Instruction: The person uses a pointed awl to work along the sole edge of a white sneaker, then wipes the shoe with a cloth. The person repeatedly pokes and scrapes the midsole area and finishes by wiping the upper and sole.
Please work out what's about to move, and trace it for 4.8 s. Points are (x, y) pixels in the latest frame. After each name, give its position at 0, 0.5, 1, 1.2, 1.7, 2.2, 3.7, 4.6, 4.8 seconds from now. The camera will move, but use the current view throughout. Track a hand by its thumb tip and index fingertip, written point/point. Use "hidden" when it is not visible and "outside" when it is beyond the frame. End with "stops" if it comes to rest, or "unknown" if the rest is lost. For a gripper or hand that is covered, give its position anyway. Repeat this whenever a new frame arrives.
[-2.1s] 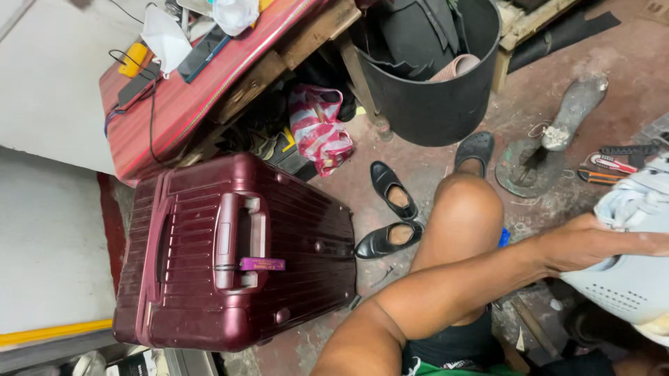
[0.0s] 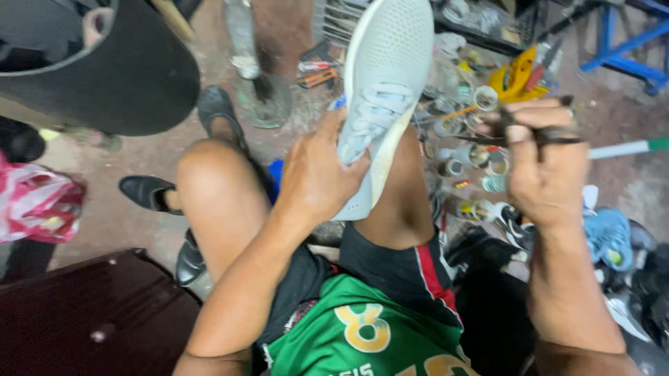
white perforated sneaker: (380, 99) (395, 113) (395, 115) (393, 113) (391, 110) (396, 112) (399, 115) (404, 119) (400, 121)
dark pointed metal tool with ring handles: (517, 133) (423, 157) (423, 168) (423, 177) (411, 192) (407, 180) (409, 179) (414, 178) (411, 183)
left hand: (366, 150)/(349, 107) (385, 155)/(366, 112) (389, 151)/(370, 113) (388, 151)/(370, 114) (386, 148)/(369, 112) (391, 152)/(372, 114) (390, 154)/(373, 114) (394, 157)/(376, 118) (394, 157)/(375, 120)
right hand: (511, 128)/(509, 127) (440, 170)/(431, 145) (429, 176)/(422, 157) (423, 178)/(423, 167) (419, 188)/(415, 176) (422, 183)/(425, 180) stops

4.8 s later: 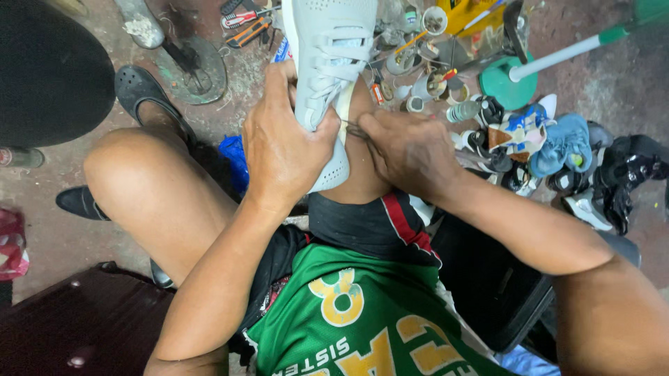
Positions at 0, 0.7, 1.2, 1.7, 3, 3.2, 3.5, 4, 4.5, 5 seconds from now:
dark pointed metal tool with ring handles: (359, 132) (363, 114) (359, 131) (359, 131) (357, 130) (356, 134) (357, 134) (357, 129) (356, 130) (354, 136)

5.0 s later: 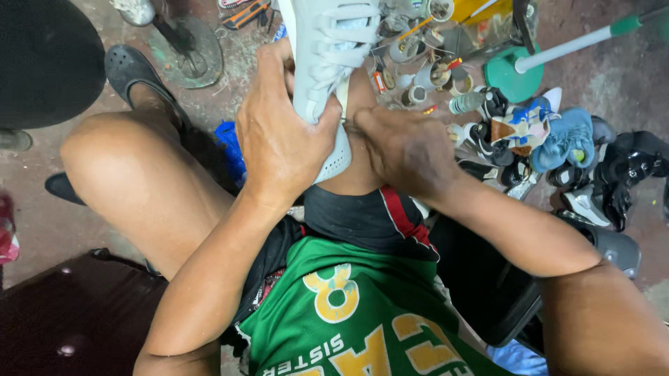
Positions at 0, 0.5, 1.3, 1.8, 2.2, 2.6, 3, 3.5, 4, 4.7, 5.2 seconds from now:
dark pointed metal tool with ring handles: (354, 127) (356, 117) (360, 113) (354, 129) (362, 107) (355, 111) (365, 93) (356, 115) (362, 108) (355, 119) (359, 109)
right hand: (358, 125)/(364, 119) (365, 127)/(367, 116) (366, 128)/(369, 117) (366, 132)/(365, 121) (367, 114)/(370, 105) (367, 109)/(366, 98) (371, 102)/(370, 92) (365, 118)/(368, 110) stops

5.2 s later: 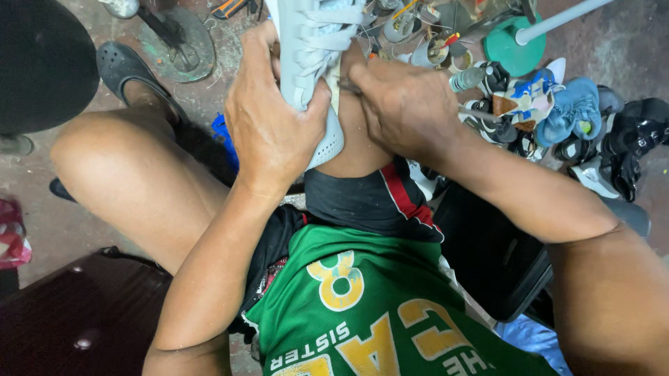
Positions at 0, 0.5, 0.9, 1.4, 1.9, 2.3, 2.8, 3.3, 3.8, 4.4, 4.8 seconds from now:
white perforated sneaker: (314, 33) (307, 34) (290, 36) (315, 32) (319, 24) (292, 38) (307, 42) (311, 48) (303, 45) (316, 52) (310, 50)
dark pointed metal tool with ring handles: (351, 88) (351, 93) (391, 55) (395, 56) (386, 59) (398, 57) (360, 61) (365, 61) (368, 55) stops
left hand: (317, 79)/(283, 32) (314, 75)/(280, 27) (299, 71)/(263, 37) (329, 65)/(284, 24) (330, 58)/(292, 26) (298, 80)/(259, 35) (313, 85)/(275, 38) (316, 85)/(279, 44) (307, 76)/(269, 34) (320, 80)/(278, 30) (314, 74)/(278, 34)
right hand: (363, 99)/(360, 86) (361, 99)/(360, 89) (373, 73)/(375, 65) (364, 72)/(385, 76) (364, 64)/(381, 64) (393, 59)/(393, 48) (364, 75)/(378, 66) (371, 72)/(377, 61) (386, 54)/(383, 51) (392, 55)/(384, 51) (391, 66)/(383, 59)

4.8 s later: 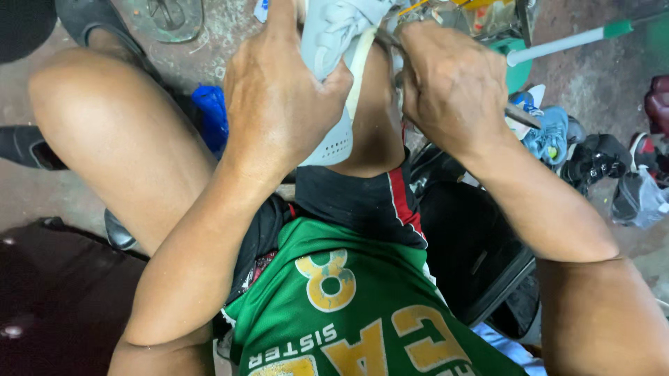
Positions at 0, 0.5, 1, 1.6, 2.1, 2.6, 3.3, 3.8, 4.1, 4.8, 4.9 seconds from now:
white perforated sneaker: (338, 31) (340, 29) (337, 36) (335, 36) (335, 34) (325, 35) (336, 5) outside outside (360, 2) (363, 5)
dark pointed metal tool with ring handles: (391, 47) (389, 61) (386, 52) (388, 49) (389, 47) (390, 69) outside (436, 12) outside stops
left hand: (336, 59)/(306, 7) (337, 61)/(301, 5) (338, 63)/(303, 7) (334, 65)/(299, 9) (333, 64)/(298, 4) (322, 61)/(293, 1) (348, 56)/outside (335, 24)/outside (351, 38)/outside (368, 58)/outside (371, 62)/outside
right hand: (415, 66)/(410, 56) (405, 69)/(402, 63) (408, 64)/(401, 57) (401, 62)/(400, 61) (397, 62)/(396, 62) (407, 66)/(399, 53) outside/(427, 10) (392, 26)/(407, 14) outside outside outside

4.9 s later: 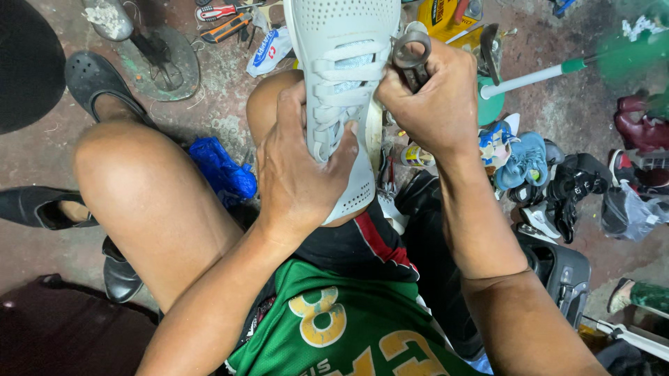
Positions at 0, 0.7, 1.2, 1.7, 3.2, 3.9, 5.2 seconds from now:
white perforated sneaker: (342, 86) (346, 84) (335, 80) (338, 82) (328, 97) (323, 94) (304, 118)
dark pointed metal tool with ring handles: (412, 60) (413, 68) (386, 78) (383, 80) (373, 105) (367, 96) (367, 121)
left hand: (352, 128)/(315, 81) (354, 128)/(317, 82) (348, 127)/(311, 86) (351, 125)/(315, 86) (341, 142)/(307, 106) (338, 139)/(304, 105) (310, 161)/(253, 91)
right hand: (390, 70)/(397, 72) (390, 67)/(402, 82) (376, 83)/(383, 82) (377, 80)/(386, 80) (362, 103)/(375, 100) (360, 99)/(368, 96) (363, 131)/(380, 123)

